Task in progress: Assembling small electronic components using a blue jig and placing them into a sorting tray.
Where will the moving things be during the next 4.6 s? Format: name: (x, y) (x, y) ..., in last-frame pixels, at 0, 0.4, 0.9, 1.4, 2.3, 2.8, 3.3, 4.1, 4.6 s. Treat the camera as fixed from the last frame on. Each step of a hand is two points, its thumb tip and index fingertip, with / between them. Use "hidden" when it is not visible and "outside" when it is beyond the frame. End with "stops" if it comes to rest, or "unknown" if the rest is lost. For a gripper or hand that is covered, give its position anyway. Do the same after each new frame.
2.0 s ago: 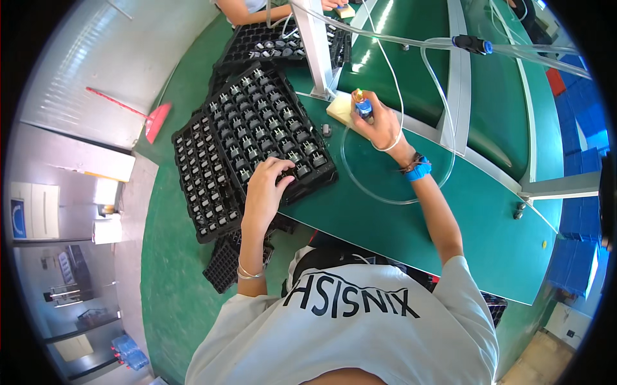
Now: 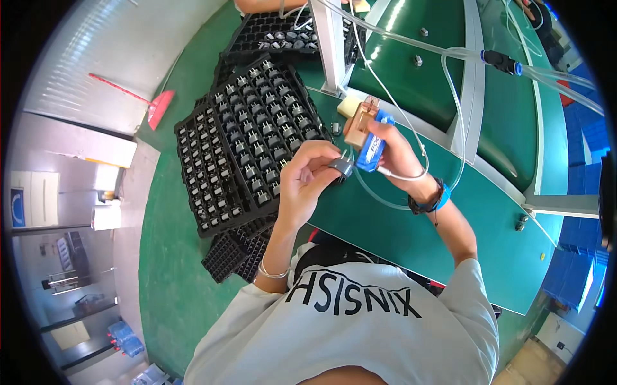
blue and amber handheld jig: (368, 135) (374, 153) (378, 107) (376, 109) (416, 72) (364, 154) (368, 163) (382, 106) (376, 109)
black two-pin plug adapter: (341, 167) (350, 172) hidden hidden hidden (416, 65) stops
black two-pin plug adapter: hidden hidden (290, 182) (293, 180) (302, 175) (340, 183) (344, 193) hidden hidden
left hand: (337, 173)/(333, 156) (336, 184)/(322, 159) (295, 189)/(290, 177) (296, 183)/(290, 176) (295, 177)/(306, 154) (340, 194)/(330, 164) (347, 202)/(337, 182) (307, 166)/(306, 156) (328, 166)/(328, 157)
right hand: (371, 119)/(348, 124) (376, 138)/(361, 134) (367, 117)/(375, 98) (362, 122)/(375, 97) (407, 68)/(409, 64) (362, 145)/(343, 149) (370, 150)/(344, 156) (372, 115)/(376, 103) (364, 121)/(373, 99)

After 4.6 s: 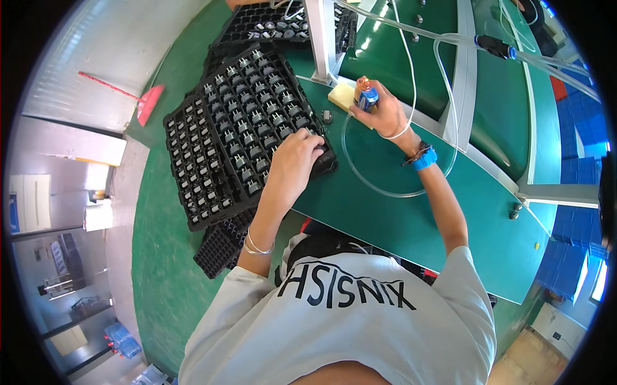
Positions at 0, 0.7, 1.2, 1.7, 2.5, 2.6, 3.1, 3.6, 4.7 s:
blue and amber handheld jig: (366, 95) (411, 48) (413, 44) (371, 101) (363, 138) (363, 139) (373, 125) (370, 93) (367, 96)
black two-pin plug adapter: (319, 150) (318, 148) (320, 147) (325, 145) (343, 161) (345, 163) (352, 140) hidden hidden
black two-pin plug adapter: hidden hidden hidden hidden (269, 179) (269, 179) (269, 179) (260, 176) (349, 218)
left hand: (319, 152)/(319, 144) (317, 155)/(318, 145) (315, 154)/(311, 148) (316, 145)/(318, 136) (337, 163)/(337, 150) (336, 165)/(335, 154) (329, 165)/(313, 145) (265, 184)/(262, 174) (343, 215)/(352, 217)
right hand: (355, 107)/(363, 85) (400, 48)/(409, 45) (402, 46)/(413, 37) (366, 97)/(356, 95) (366, 125)/(341, 128) (366, 128)/(340, 130) (371, 119)/(356, 110) (360, 105)/(365, 87) (355, 105)/(363, 85)

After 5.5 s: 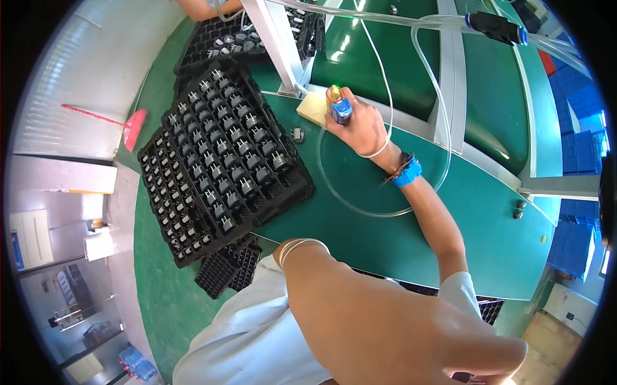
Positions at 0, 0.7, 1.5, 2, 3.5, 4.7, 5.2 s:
blue and amber handheld jig: (339, 106) (333, 109) (343, 110) (393, 44) (354, 103) (381, 48) (395, 43)
black two-pin plug adapter: hidden hidden (418, 238) (268, 182) (335, 126) hidden (385, 36)
black two-pin plug adapter: (227, 224) (227, 224) (227, 224) (227, 224) (224, 224) (221, 222) (213, 216)
left hand: outside (442, 340)/(460, 351) (428, 246)/(460, 213) (368, 193)/(393, 147) (228, 222)/(223, 215) (221, 220)/(219, 214) (217, 210)/(226, 199)
right hand: (330, 118)/(337, 97) (325, 119)/(333, 94) (333, 112)/(340, 94) (379, 43)/(392, 36) (344, 113)/(346, 99) (364, 51)/(378, 44) (381, 44)/(389, 38)

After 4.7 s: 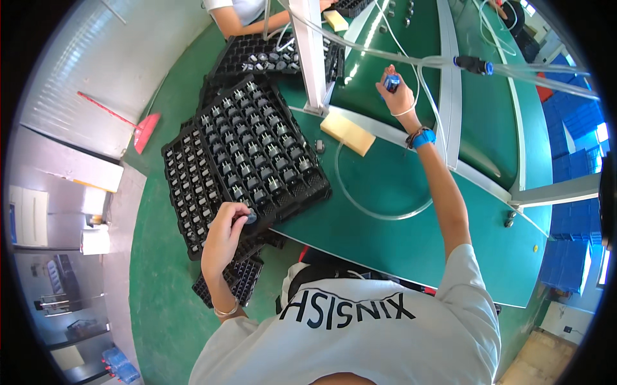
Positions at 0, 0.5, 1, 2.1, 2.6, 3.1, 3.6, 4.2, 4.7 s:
blue and amber handheld jig: (391, 83) (403, 79) (362, 141) (364, 125) (357, 128) (384, 99) (396, 82) (364, 171) (384, 151)
black two-pin plug adapter: (249, 217) (251, 205) (339, 181) (355, 138) hidden hidden hidden (392, 82) (392, 82)
black two-pin plug adapter: (304, 165) (304, 165) hidden (302, 172) (304, 167) (357, 202) (332, 200) (340, 202) (358, 168)
left hand: (245, 218)/(244, 212) (248, 203)/(257, 196) (338, 192)/(335, 172) (305, 174)/(301, 163) (305, 169)/(301, 162) (346, 199)/(351, 192) (341, 206)/(335, 188) (346, 205)/(343, 184) (316, 190)/(306, 170)
right hand: (378, 84)/(389, 79) (392, 79)/(399, 74) (366, 129)/(343, 127) (355, 134)/(357, 122) (344, 144)/(355, 117) (372, 98)/(376, 93) (386, 80)/(391, 74) (365, 156)/(344, 165) (381, 147)/(368, 144)

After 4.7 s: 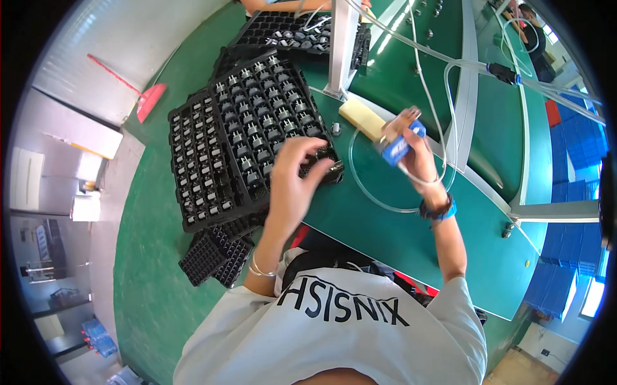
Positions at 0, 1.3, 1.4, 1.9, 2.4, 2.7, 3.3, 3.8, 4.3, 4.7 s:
blue and amber handheld jig: (402, 138) (422, 72) (422, 73) (390, 115) (369, 160) (391, 121) (382, 109) (414, 81) (408, 85) (363, 157)
black two-pin plug adapter: (382, 146) (411, 62) (412, 55) (412, 55) (412, 55) (412, 55) (412, 55) hidden hidden hidden
black two-pin plug adapter: hidden (313, 181) (312, 183) (327, 165) (339, 182) (364, 127) (367, 118) (383, 97) (402, 73) (402, 73)
black two-pin plug adapter: (284, 162) (284, 162) (284, 162) (284, 162) (284, 162) (284, 162) (289, 160) (321, 177) (323, 178) (337, 182)
left hand: (329, 167)/(322, 145) (309, 189)/(309, 171) (308, 194)/(307, 176) (332, 178)/(326, 158) (350, 195)/(346, 173) (306, 168)/(296, 149) (288, 164)/(288, 154) (323, 180)/(322, 162) (333, 188)/(326, 169) (346, 194)/(339, 171)
right hand: (400, 133)/(386, 129) (407, 73)/(416, 69) (410, 72)/(420, 66) (394, 97)/(378, 94) (372, 147)/(349, 149) (385, 121)/(381, 111) (367, 125)/(380, 97) (399, 78)/(408, 76) (397, 80)/(400, 79) (364, 141)/(342, 147)

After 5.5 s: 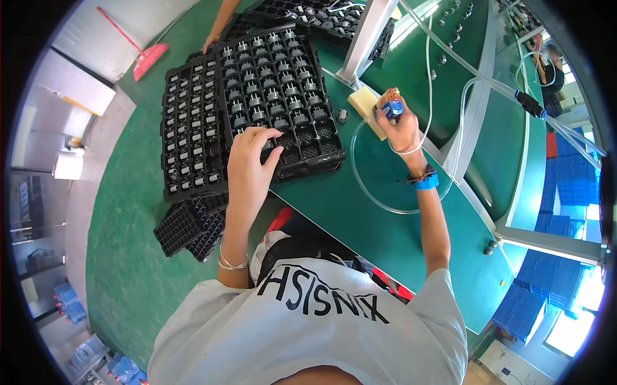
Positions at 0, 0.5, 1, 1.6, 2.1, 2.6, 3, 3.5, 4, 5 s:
blue and amber handheld jig: (392, 107) (390, 108) (387, 108) (431, 77) (386, 127) (375, 148) (406, 124) (392, 107) (389, 106) (436, 79)
black two-pin plug adapter: (380, 113) (377, 117) (401, 98) (433, 74) (433, 74) (433, 74) (433, 74) hidden hidden hidden
black two-pin plug adapter: (268, 147) (269, 147) (257, 145) (288, 157) (358, 153) (356, 168) (383, 126) (382, 119) (381, 112) hidden
black two-pin plug adapter: (246, 151) (246, 151) (246, 151) (246, 151) (246, 151) (246, 151) (245, 151) (245, 151) (349, 181) (427, 173)
left hand: (280, 149)/(277, 137) (278, 150)/(274, 144) (256, 150)/(254, 142) (285, 158)/(286, 145) (349, 164)/(350, 142) (350, 179)/(348, 158) (288, 156)/(281, 139) (246, 157)/(245, 147) (338, 183)/(344, 171) (415, 185)/(429, 174)
right hand: (378, 112)/(387, 99) (371, 116)/(388, 96) (377, 108)/(385, 99) (421, 75)/(433, 69) (398, 110)/(369, 109) (382, 137)/(354, 138) (402, 121)/(394, 112) (379, 112)/(387, 98) (369, 118)/(392, 94) (425, 74)/(439, 71)

